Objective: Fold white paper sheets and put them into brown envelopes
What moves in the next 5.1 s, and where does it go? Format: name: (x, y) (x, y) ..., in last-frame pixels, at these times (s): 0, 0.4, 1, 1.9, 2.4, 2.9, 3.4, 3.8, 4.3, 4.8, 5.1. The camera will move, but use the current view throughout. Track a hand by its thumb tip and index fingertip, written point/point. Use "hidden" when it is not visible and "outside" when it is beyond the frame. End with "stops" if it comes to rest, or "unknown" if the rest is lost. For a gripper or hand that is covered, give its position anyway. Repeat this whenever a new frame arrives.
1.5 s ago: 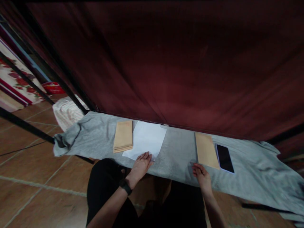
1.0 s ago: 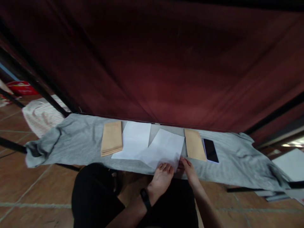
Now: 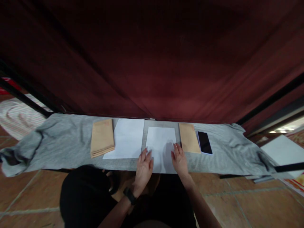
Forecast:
white paper sheet: (161, 149) (161, 148) (162, 150) (163, 148) (162, 143) stops
left hand: (152, 159)/(152, 151) (160, 158)/(157, 148) (147, 167)/(154, 162) (146, 155)/(146, 158) (147, 143)/(147, 146) (149, 140)/(147, 140) (149, 136)/(147, 137) (150, 136)/(148, 136) (149, 136)/(148, 134) (160, 145)/(161, 137) (159, 144)/(161, 137)
right hand: (172, 153)/(173, 145) (166, 158)/(166, 149) (179, 175)/(176, 162) (178, 159)/(177, 161) (176, 149)/(177, 149) (176, 144)/(177, 145) (175, 141)/(177, 140) (174, 139)/(176, 135) (164, 145)/(165, 137) (162, 139)/(162, 134) (159, 139)/(159, 134)

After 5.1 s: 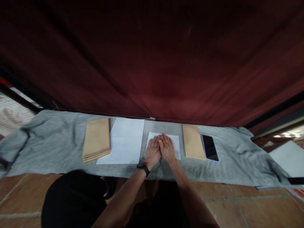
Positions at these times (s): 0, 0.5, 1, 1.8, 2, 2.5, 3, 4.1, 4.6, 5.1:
white paper sheet: (163, 146) (163, 146) (162, 145) (164, 145) (166, 137) (164, 149) (163, 149) (164, 149) (163, 153) (162, 153)
left hand: (160, 149)/(162, 140) (155, 145)/(152, 137) (164, 150)/(161, 141) (156, 156)/(154, 146) (151, 155)/(150, 144) (164, 159)/(164, 150) (163, 156)/(163, 146) (159, 168)/(165, 161) (158, 170)/(162, 166) (152, 166)/(154, 165)
right hand: (160, 142)/(160, 137) (168, 145)/(173, 138) (170, 147)/(175, 139) (172, 138)/(170, 137) (176, 138)/(174, 139) (174, 154)/(174, 149) (166, 155)/(167, 147) (171, 168)/(171, 157) (174, 169)/(170, 163) (175, 168)/(172, 165)

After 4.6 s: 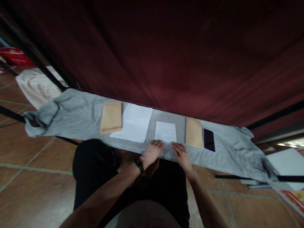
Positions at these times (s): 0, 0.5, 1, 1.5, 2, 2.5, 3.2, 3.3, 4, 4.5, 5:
white paper sheet: (166, 136) (165, 136) (165, 135) (166, 135) (166, 136) (156, 127) (166, 132) (166, 136) stops
left hand: (160, 149)/(164, 147) (156, 145)/(157, 144) (155, 140)/(155, 142) (155, 144)/(156, 144) (155, 147)/(160, 145) (156, 136)/(153, 137) (157, 140)/(155, 139) (157, 142)/(155, 140) (159, 140)/(159, 135) (166, 137)/(165, 130) (163, 138)/(160, 129)
right hand: (174, 150)/(170, 146) (175, 149)/(173, 147) (175, 142)/(174, 143) (175, 146)/(174, 146) (177, 148)/(174, 145) (184, 139)/(183, 132) (179, 141)/(180, 141) (180, 144)/(182, 139) (164, 141)/(164, 134) (166, 142)/(166, 133) (173, 141)/(178, 135)

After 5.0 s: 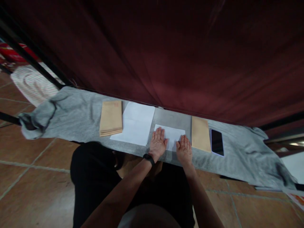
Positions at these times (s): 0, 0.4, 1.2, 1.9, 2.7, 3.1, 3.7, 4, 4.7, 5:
right hand: (178, 143)/(183, 136) (169, 137)/(169, 130) (174, 139)/(174, 131) (176, 141)/(182, 133) (166, 148)/(168, 140) (175, 154)/(179, 145) (181, 163)/(186, 153) (179, 161)/(182, 151) (175, 143)/(175, 136) (161, 129)/(161, 124)

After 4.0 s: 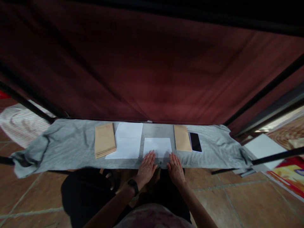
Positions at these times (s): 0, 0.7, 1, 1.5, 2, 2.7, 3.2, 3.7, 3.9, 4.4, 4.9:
left hand: (155, 165)/(156, 155) (151, 168)/(150, 156) (150, 169)/(150, 157) (145, 158)/(141, 147) (146, 152)/(149, 150) (149, 156)/(149, 157) (149, 148)/(148, 149) (147, 149)/(146, 145) stops
right hand: (167, 164)/(169, 155) (163, 150)/(163, 144) (150, 141)/(150, 137) (153, 133)/(152, 134) (163, 152)/(161, 153) (167, 156)/(165, 158) (165, 150)/(166, 152) (165, 148)/(166, 150) (165, 147)/(167, 149) (165, 145)/(167, 147) (163, 145)/(164, 142)

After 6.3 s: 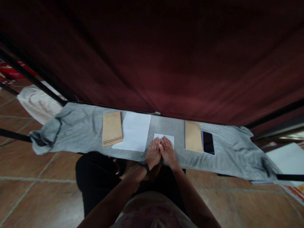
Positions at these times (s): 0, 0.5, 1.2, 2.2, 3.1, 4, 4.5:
right hand: (161, 147)/(162, 139) (168, 149)/(171, 140) (168, 148)/(171, 140) (162, 147)/(163, 139) (171, 150)/(173, 142) (163, 151)/(164, 143) (169, 153)/(172, 145)

